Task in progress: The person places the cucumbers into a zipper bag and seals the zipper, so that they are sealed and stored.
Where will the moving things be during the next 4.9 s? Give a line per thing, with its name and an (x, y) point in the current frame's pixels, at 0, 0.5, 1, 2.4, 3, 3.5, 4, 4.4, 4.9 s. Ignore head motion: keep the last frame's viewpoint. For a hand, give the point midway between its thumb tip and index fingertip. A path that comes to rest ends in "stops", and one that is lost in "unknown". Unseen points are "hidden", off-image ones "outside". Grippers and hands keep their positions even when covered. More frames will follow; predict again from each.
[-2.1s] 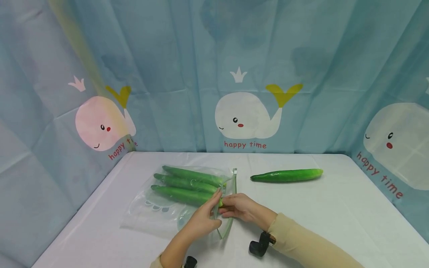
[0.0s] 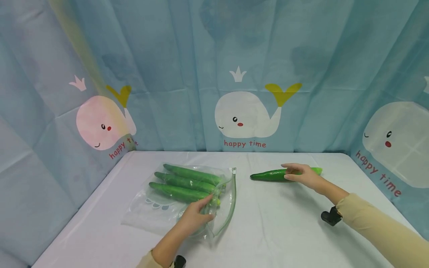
green cucumber: (286, 175) (286, 175) (286, 175) (287, 183) (285, 191) (278, 198) (271, 205) (260, 211) (252, 212)
right hand: (281, 172) (291, 173) (291, 175) (298, 185) (297, 193) (291, 201) (282, 209) (271, 215) (263, 215)

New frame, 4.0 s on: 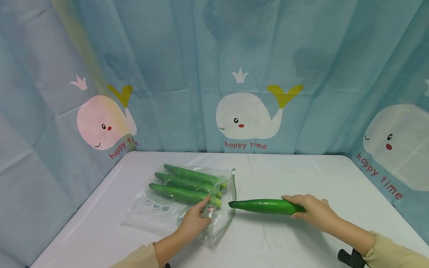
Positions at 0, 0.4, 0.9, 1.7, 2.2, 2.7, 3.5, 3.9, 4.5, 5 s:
green cucumber: (272, 207) (262, 212) (254, 213) (242, 215) (233, 217) (227, 216) (221, 215) (215, 214) (210, 215) (200, 212)
right hand: (283, 211) (272, 216) (264, 217) (253, 219) (245, 221) (238, 221) (234, 221) (226, 215) (235, 219) (231, 217)

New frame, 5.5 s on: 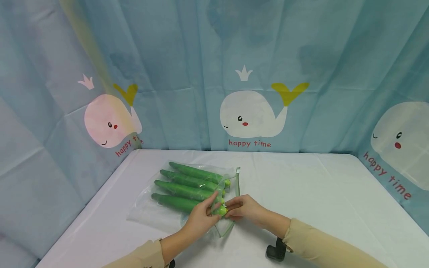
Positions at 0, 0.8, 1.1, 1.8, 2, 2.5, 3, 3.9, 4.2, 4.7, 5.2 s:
left hand: (215, 205) (215, 186) (218, 170) (229, 166) (230, 167) (228, 164) (227, 162) (229, 162) (229, 162) (227, 159) (228, 157)
right hand: (223, 211) (236, 176) (232, 172) (230, 169) (232, 169) (230, 168) (228, 168) (229, 172) (228, 174) (228, 172) (230, 179)

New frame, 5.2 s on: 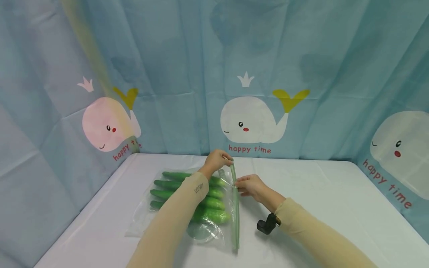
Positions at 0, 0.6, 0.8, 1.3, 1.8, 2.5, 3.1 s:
right hand: (231, 185) (232, 190) (232, 194) (233, 204) (233, 215) (233, 224) (235, 239)

